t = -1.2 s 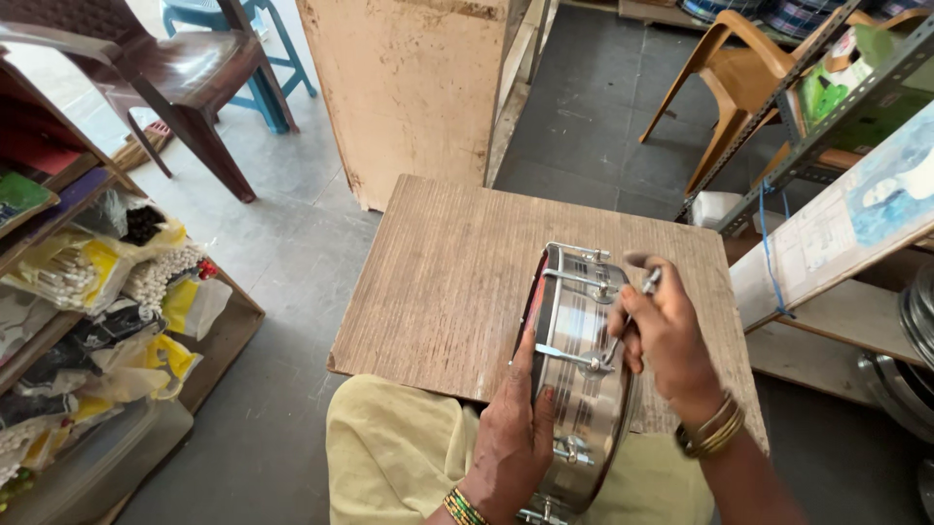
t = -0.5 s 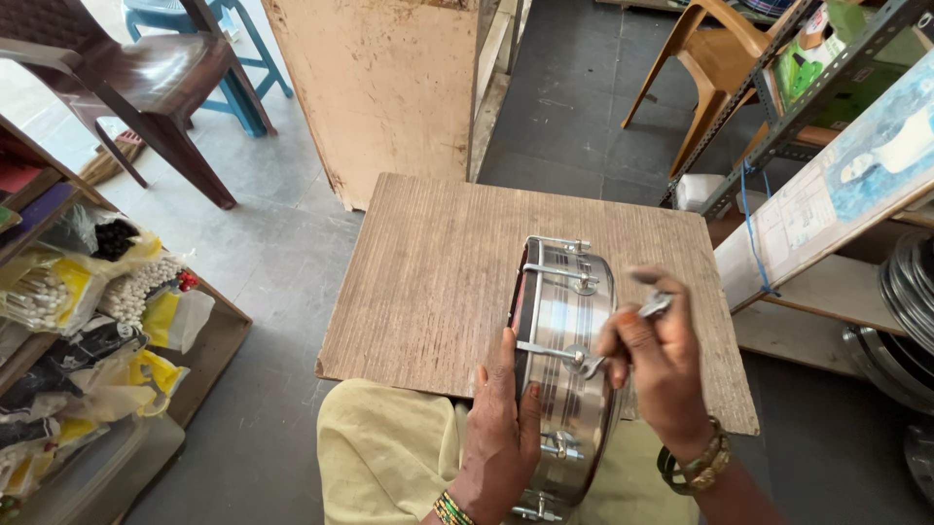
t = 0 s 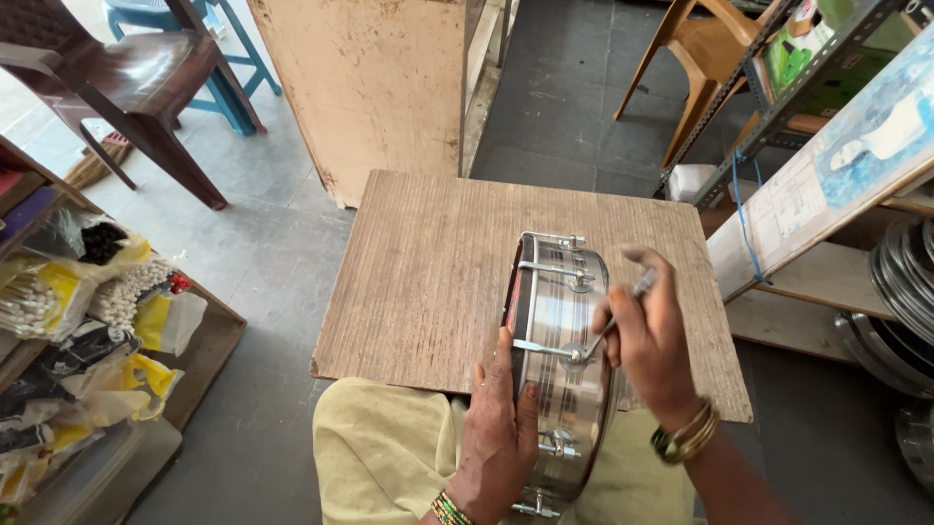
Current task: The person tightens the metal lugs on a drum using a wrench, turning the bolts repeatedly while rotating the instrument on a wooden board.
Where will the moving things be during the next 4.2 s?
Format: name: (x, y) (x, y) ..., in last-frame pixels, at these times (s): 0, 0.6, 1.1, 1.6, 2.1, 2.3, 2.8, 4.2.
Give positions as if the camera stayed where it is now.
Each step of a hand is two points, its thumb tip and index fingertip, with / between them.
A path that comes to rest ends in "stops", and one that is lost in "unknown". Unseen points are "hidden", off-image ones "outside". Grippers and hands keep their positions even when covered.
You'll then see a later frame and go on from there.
small metal wrench: (614, 316) (618, 360) (612, 377) (636, 340) (611, 302) (648, 346) (608, 304) (605, 362)
right hand: (619, 294)/(624, 259) (614, 350)/(627, 323) (617, 381)/(623, 362) (626, 327)/(637, 295) (611, 281)/(608, 250) (633, 327)/(640, 300) (608, 276)/(597, 249) (607, 351)/(611, 334)

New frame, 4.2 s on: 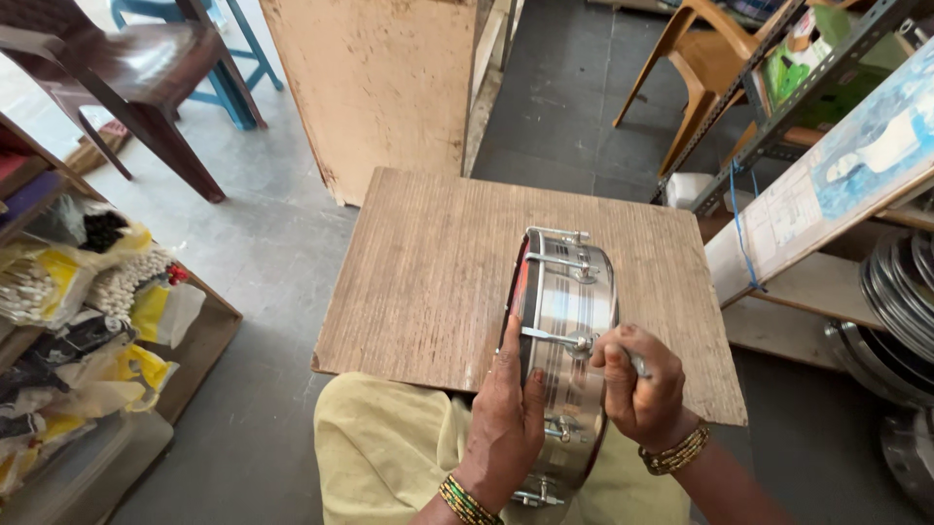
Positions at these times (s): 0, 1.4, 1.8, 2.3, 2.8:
small metal wrench: (613, 354) (619, 348) (609, 299) (615, 332) (625, 328)
right hand: (614, 344)/(619, 327) (620, 341)/(625, 315) (605, 270)/(593, 246) (612, 320)/(620, 286) (621, 314)/(633, 279)

